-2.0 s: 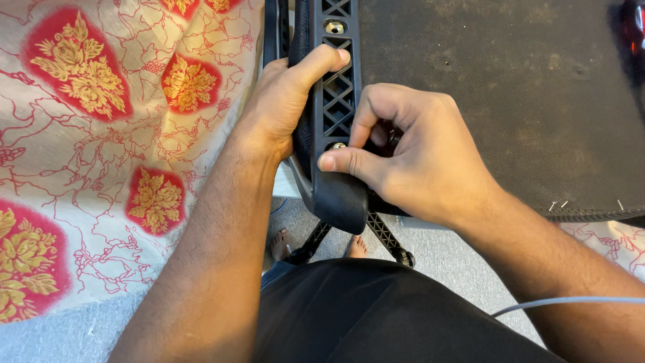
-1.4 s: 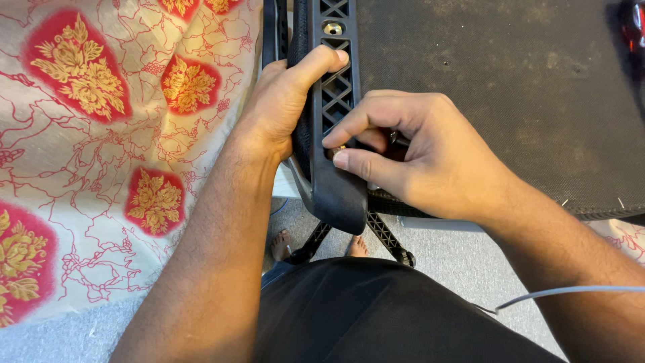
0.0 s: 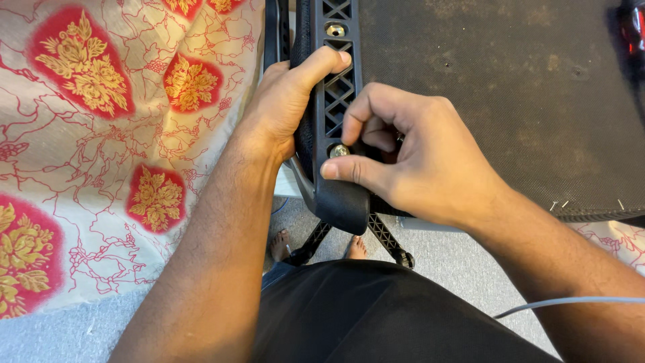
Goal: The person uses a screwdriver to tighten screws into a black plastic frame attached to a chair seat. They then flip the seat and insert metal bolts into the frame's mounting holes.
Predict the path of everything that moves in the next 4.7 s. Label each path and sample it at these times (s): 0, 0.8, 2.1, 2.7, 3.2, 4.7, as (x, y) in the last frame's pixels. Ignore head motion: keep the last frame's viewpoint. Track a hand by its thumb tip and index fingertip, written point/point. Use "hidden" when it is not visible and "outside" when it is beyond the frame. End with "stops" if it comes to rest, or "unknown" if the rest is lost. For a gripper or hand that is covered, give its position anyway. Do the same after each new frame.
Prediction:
brass-colored metal bolt: (340, 151) (337, 151) (332, 154) (340, 214) stops
brass-colored metal bolt: hidden hidden hidden (442, 131) (429, 80) (388, 79)
left hand: (337, 61)/(343, 71) (335, 59)/(340, 68) (333, 63)/(338, 73) (327, 64)/(331, 69) (340, 91)/(341, 88) (348, 117)/(347, 101)
right hand: (337, 165)/(352, 146) (335, 167)/(341, 147) (339, 155)/(358, 138) (459, 115)/(453, 72) (443, 49)/(438, 46) (403, 67)/(392, 81)

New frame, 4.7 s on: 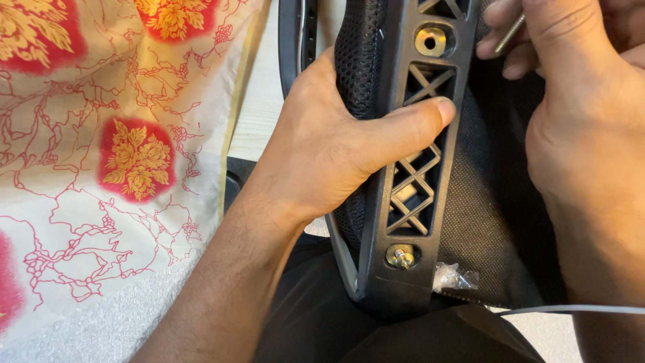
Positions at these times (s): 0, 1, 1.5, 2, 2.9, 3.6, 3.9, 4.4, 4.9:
brass-colored metal bolt: (510, 33) (440, 20) (435, 59) (443, 45) (439, 36) (441, 33) (433, 27) (432, 26) (433, 39)
left hand: (446, 109)/(435, 70) (432, 104)/(423, 60) (437, 118)/(418, 85) (445, 120)/(425, 85) (439, 116)/(421, 81) (440, 113)/(422, 84) (436, 112)/(418, 83) stops
right hand: (556, 14)/(512, 36) (450, 50)/(459, 22) (446, 53)/(458, 28) (430, 72)/(456, 23) (432, 62)/(456, 30) (427, 54)/(444, 31) (422, 51)/(456, 34) (422, 55)/(449, 20) (437, 65)/(446, 25)

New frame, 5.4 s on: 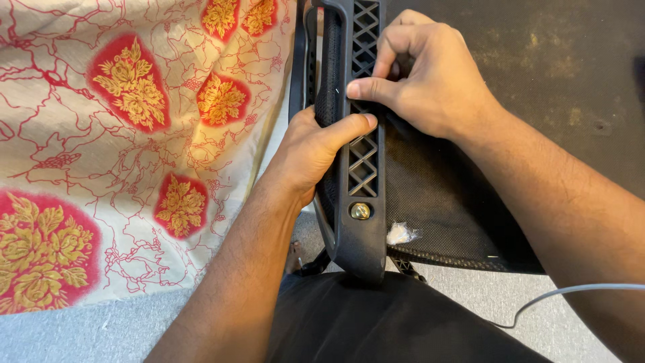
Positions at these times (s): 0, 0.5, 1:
right hand: (355, 93)/(382, 85) (348, 98)/(369, 79) (367, 71)/(381, 53)

